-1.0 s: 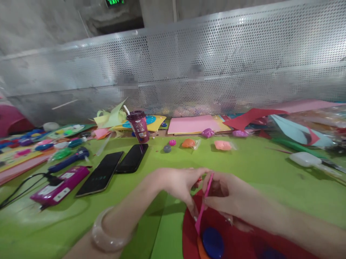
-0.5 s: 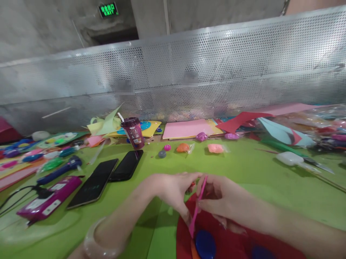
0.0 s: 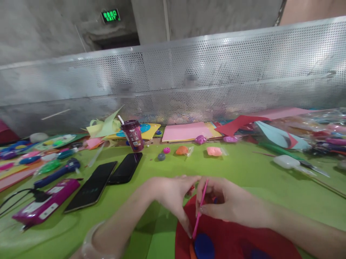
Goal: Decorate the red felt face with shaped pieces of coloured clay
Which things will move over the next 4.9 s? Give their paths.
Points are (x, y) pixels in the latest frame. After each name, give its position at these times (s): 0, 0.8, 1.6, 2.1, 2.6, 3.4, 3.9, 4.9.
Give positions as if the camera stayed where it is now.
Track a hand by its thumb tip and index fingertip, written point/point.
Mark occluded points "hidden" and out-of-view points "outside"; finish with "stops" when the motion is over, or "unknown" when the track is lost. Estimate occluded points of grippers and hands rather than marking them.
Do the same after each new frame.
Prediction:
pink plastic clay tool: (200, 209) (208, 189) (249, 154) (250, 155) stops
right hand: (200, 209)/(198, 205) (205, 186)/(210, 181) (239, 146)/(238, 143) (227, 149)/(224, 148) (213, 169)/(207, 172) (213, 172)/(208, 174) (217, 169)/(214, 176) (215, 170)/(211, 178)

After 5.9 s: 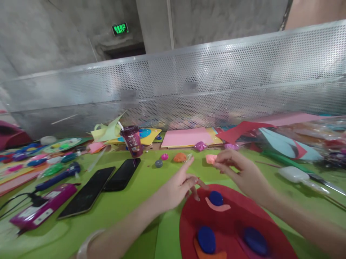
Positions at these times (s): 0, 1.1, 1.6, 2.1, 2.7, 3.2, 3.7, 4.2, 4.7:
left hand: (198, 177)/(194, 158) (192, 178)/(188, 158) (188, 179)/(190, 159) (183, 170)/(187, 160) (182, 172)/(189, 165) (181, 171)/(187, 163) (182, 173)/(188, 163) (182, 175)/(188, 164) (183, 177)/(189, 164)
right hand: (216, 163)/(216, 164) (240, 182)/(212, 173) (222, 173)/(211, 172) (215, 170)/(211, 171) (212, 169)/(211, 175) (195, 231)/(193, 240) (198, 235)/(197, 244) (193, 225)/(191, 230) outside

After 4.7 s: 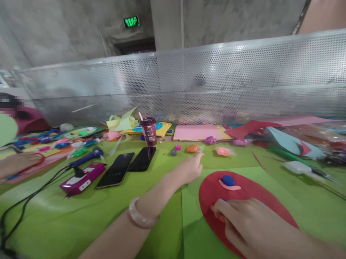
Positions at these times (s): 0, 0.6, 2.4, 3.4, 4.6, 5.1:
left hand: (200, 163)/(203, 153) (200, 164)/(203, 154) (206, 161)/(207, 148) (215, 161)/(207, 150) stops
right hand: (228, 220)/(224, 226) (231, 222)/(223, 228) (229, 180)/(227, 178) (221, 163)/(215, 165) stops

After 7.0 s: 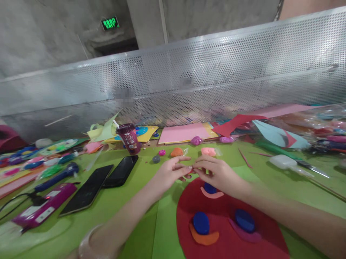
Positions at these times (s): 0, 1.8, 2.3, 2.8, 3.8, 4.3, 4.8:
left hand: (193, 167)/(192, 159) (193, 176)/(194, 167) (195, 179)/(196, 170) stops
right hand: (196, 170)/(191, 170) (224, 166)/(210, 168) (224, 168)/(209, 168) (216, 166)/(217, 174) (222, 165)/(212, 170) unknown

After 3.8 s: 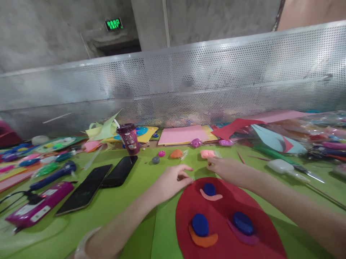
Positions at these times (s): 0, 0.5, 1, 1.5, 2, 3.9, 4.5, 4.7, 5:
pink plastic clay tool: (241, 158) (241, 158) (241, 158) (241, 158) (241, 158) hidden (213, 166) (209, 172) (207, 176)
left hand: (194, 180)/(195, 172) (194, 180)/(195, 173) (193, 180)/(195, 173) (193, 181)/(194, 172) (192, 181)/(195, 174) (193, 180)/(195, 180) (190, 189)/(200, 194) (190, 192)/(202, 197) (190, 192)/(201, 197)

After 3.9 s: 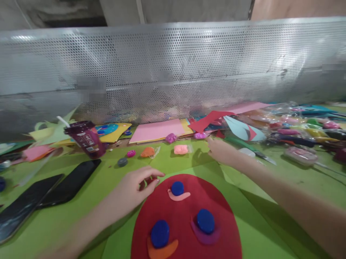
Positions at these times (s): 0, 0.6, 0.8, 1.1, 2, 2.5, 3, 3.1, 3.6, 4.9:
pink plastic clay tool: hidden (173, 164) (171, 170) (169, 175) (166, 180) (165, 181) (164, 182) (164, 182) (161, 185) (161, 187)
left hand: (158, 180)/(163, 179) (153, 191)/(165, 194) (153, 195)/(167, 197) (153, 195)/(167, 197) (153, 195)/(166, 196) (155, 195)/(165, 196) (155, 194)/(165, 197) (155, 194)/(166, 197) (155, 195)/(162, 198) (156, 194)/(163, 198)

